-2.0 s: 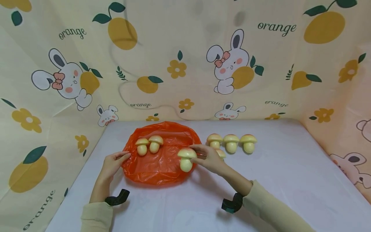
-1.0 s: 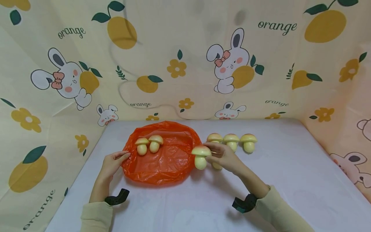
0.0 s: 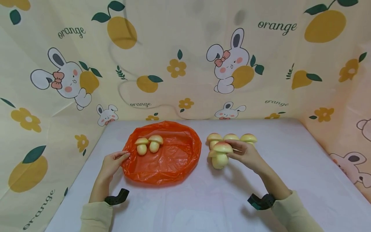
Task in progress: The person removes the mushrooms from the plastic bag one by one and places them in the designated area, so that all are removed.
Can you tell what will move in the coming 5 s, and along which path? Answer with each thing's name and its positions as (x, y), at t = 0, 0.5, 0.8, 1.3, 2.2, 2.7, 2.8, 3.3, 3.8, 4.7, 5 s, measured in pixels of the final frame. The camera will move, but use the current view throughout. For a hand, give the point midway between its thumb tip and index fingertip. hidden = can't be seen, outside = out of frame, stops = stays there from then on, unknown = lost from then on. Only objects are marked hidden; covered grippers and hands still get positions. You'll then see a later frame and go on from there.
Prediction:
cream toy mushroom: (222, 153) (231, 151) (233, 152) (235, 156) (235, 159) stops
right hand: (229, 147) (238, 146) (240, 147) (241, 150) (241, 153) (240, 153) (240, 153) (239, 152) (242, 151) (239, 145) (232, 146)

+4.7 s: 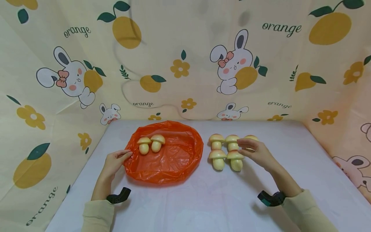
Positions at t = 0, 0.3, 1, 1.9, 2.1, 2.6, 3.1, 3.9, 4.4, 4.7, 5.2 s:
right hand: (241, 146) (234, 147) (214, 147) (191, 150) (187, 151) (179, 152) (171, 151) (161, 145) (158, 142) (157, 143) (161, 144)

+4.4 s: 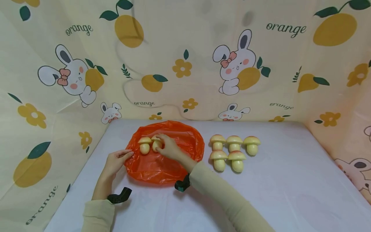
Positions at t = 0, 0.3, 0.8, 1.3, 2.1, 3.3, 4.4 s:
cream toy mushroom: (157, 143) (156, 144) (157, 147) (157, 149) (159, 149) (160, 150) (174, 154)
right hand: (159, 142) (158, 142) (162, 144) (164, 144) (165, 144) (167, 145) (181, 148)

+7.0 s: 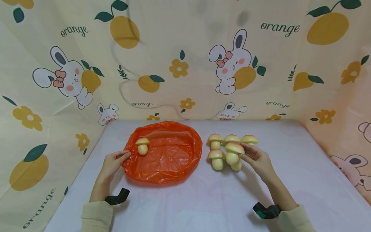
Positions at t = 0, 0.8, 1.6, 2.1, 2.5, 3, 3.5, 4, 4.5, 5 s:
cream toy mushroom: (233, 153) (250, 153) (253, 158) (253, 161) stops
right hand: (242, 149) (258, 151) (262, 154) (261, 156) (260, 156) (260, 155) (259, 155) (259, 155) (261, 154) (261, 149)

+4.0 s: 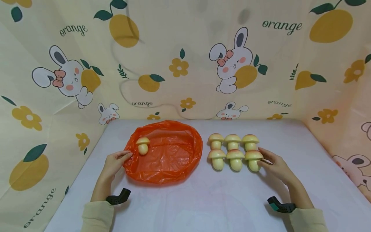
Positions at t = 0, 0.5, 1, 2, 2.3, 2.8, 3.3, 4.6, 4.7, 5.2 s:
right hand: (260, 154) (262, 154) (262, 149) (232, 149) (221, 151) (204, 155) (187, 159) (160, 157) (158, 156) (151, 152)

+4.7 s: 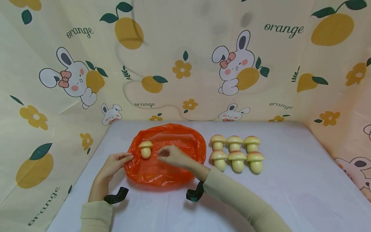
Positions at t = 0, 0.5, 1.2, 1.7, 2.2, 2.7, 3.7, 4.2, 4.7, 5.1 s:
cream toy mushroom: (146, 149) (146, 149) (144, 150) (148, 149) (148, 150) (149, 150) (151, 150) (154, 149) (157, 150) (159, 152)
right hand: (160, 157) (153, 152) (147, 150) (154, 147) (155, 147) (156, 145) (158, 145) (161, 144) (164, 145) (166, 146)

